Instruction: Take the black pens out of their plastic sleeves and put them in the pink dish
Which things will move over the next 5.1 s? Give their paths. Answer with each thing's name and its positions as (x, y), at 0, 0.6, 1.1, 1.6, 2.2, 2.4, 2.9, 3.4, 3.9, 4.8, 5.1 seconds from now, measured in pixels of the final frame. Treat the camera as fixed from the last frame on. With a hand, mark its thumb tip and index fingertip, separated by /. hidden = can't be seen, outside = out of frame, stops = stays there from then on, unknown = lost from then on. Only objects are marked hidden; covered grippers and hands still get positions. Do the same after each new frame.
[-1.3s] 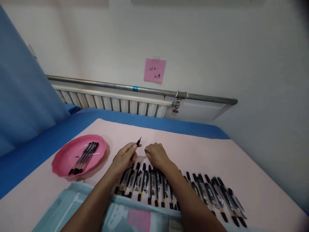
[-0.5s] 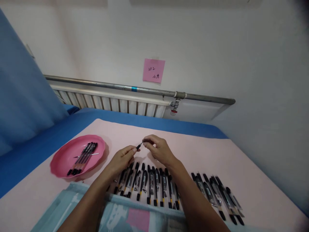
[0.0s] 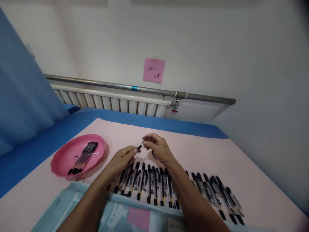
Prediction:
clear pen cap with black clip: (154, 155) hidden hidden hidden hidden hidden hidden hidden (153, 150) (146, 141) (140, 147)
left hand: (138, 149)/(141, 152) (138, 147)/(142, 150) (138, 147)/(141, 151) (137, 146)/(141, 149) (138, 147)/(142, 150) (137, 146)/(141, 149) (137, 149)/(139, 151) (137, 149)/(139, 152) (137, 151)/(140, 155) (138, 151)/(139, 158) (139, 152)/(140, 151)
right hand: (145, 141)/(144, 139) (143, 139)/(143, 137) (142, 140)/(141, 141) (141, 141)/(140, 143) (142, 142)/(141, 143) (141, 143)/(139, 141) (141, 142)/(141, 144) (141, 141)/(141, 144) (154, 151)/(153, 151) (150, 138)/(148, 134) (143, 143)/(142, 140)

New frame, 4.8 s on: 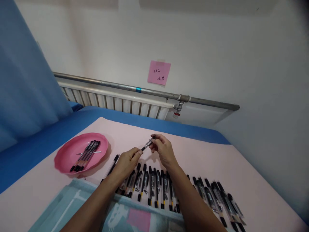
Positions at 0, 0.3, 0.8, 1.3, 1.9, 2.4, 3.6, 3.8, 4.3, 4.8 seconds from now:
black gel pen: (137, 155) (136, 154) (135, 154) (110, 141) (88, 148) (91, 155) stops
black gel pen barrel: (113, 166) (113, 166) (113, 166) (113, 166) (113, 166) (113, 166) (140, 151) (138, 152) (138, 155) (130, 165)
clear pen cap with black clip: (149, 142) (143, 148) (143, 148) (117, 135) hidden hidden hidden hidden hidden hidden
thin black ink refill: hidden hidden hidden hidden hidden hidden (114, 162) (115, 161) (118, 147) (112, 143)
left hand: (141, 151)/(141, 159) (142, 153)/(143, 152) (141, 152)/(144, 153) (113, 142)/(113, 140) (90, 142)/(88, 142) (111, 166)/(111, 166) (116, 154)/(115, 156) (115, 159)/(114, 160) (119, 145)/(118, 147) (110, 135)/(109, 138)
right hand: (153, 139)/(151, 135) (147, 144)/(145, 141) (146, 145)/(145, 143) (143, 142)/(142, 137) (141, 146)/(139, 144) (140, 147)/(138, 146) (139, 144)/(140, 150) (137, 147)/(137, 152) (135, 151)/(137, 156) (125, 166)/(124, 170)

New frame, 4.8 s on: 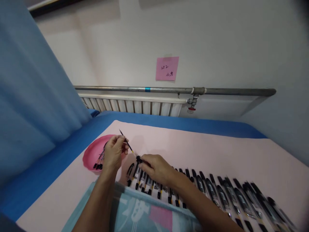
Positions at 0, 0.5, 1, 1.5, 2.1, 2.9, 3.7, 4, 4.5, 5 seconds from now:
black gel pen barrel: (146, 164) (146, 164) (147, 164) (150, 157) (153, 156) (152, 155) (151, 156) (147, 160) (148, 157) (150, 157)
thin black ink refill: (127, 143) (126, 142) (126, 142) (141, 139) (147, 143) (145, 143) (143, 145) (137, 149) hidden hidden
left hand: (125, 136)/(125, 139) (123, 135)/(122, 137) (123, 135)/(122, 138) (139, 145)/(139, 144) (130, 170)/(130, 169) (128, 179)/(132, 179) (134, 157)/(133, 158) (131, 142)/(130, 142) (138, 144)/(138, 143) (142, 144)/(140, 144)
right hand: (142, 164)/(141, 169) (142, 165)/(138, 166) (142, 164)/(141, 168) (144, 154)/(146, 159) (146, 152)/(146, 154) (146, 153)/(145, 155) (145, 154)/(145, 158) (141, 158)/(142, 162) (142, 155)/(140, 157) (145, 153)/(142, 154)

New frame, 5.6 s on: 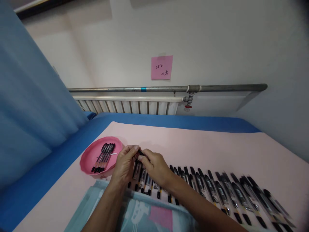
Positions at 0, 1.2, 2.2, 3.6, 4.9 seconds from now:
clear pen cap with black clip: hidden hidden hidden (127, 156) (131, 147)
left hand: (139, 146)/(138, 147) (139, 145)/(140, 147) (140, 147)/(141, 147) (130, 159)/(130, 157) (130, 144)/(129, 145)

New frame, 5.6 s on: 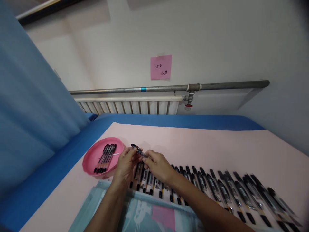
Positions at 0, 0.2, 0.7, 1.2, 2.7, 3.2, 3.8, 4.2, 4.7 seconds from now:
black gel pen barrel: (146, 157) (146, 156) (144, 152) (107, 150) (112, 158) stops
black gel pen barrel: (135, 169) (135, 169) (135, 169) (135, 169) (132, 164) (152, 150) (150, 152) (147, 161) (145, 164)
clear pen cap with black clip: (137, 149) (138, 149) (136, 145) (106, 142) hidden hidden hidden hidden hidden
thin black ink refill: hidden hidden hidden hidden hidden (131, 168) (132, 163) (128, 149) (126, 147)
left hand: (138, 147)/(137, 149) (139, 147)/(138, 148) (141, 147)/(140, 147) (108, 143)/(107, 142) (131, 166)/(129, 170) (137, 155)/(137, 157) (133, 164)/(133, 165) (129, 147)/(130, 145) (125, 143)/(124, 142)
right hand: (144, 158)/(145, 163) (144, 158)/(145, 163) (142, 156)/(140, 157) (143, 155)/(140, 154) (144, 156)/(141, 155) (149, 146)/(149, 153) (146, 150)/(147, 155) (143, 159)/(147, 163) (143, 164)/(144, 166)

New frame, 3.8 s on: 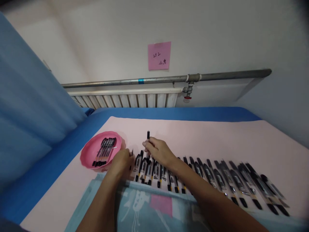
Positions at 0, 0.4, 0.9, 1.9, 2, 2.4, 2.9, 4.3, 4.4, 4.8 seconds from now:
black gel pen barrel: (148, 144) (145, 154) (144, 156) (143, 157) (143, 157) (147, 150) (148, 147) (142, 154) stops
thin black ink refill: (131, 156) (126, 142) (123, 140) (122, 140) (123, 140) (140, 139) (141, 136) (132, 144) hidden hidden
left hand: (132, 156)/(132, 158) (127, 140)/(127, 138) (122, 137)/(121, 136) (121, 136)/(120, 135) (123, 137)/(123, 136) (134, 142)/(139, 141) (135, 167)/(132, 166) (127, 139)/(127, 137) (129, 139)/(129, 137) (134, 140)/(133, 138)
right hand: (145, 143)/(145, 148) (141, 152)/(145, 156) (141, 157)/(143, 158) (141, 159)/(143, 159) (141, 158)/(143, 159) (142, 148)/(143, 152) (143, 147)/(146, 152) (138, 154)/(141, 158) (139, 154)/(141, 157) (139, 151)/(141, 154)

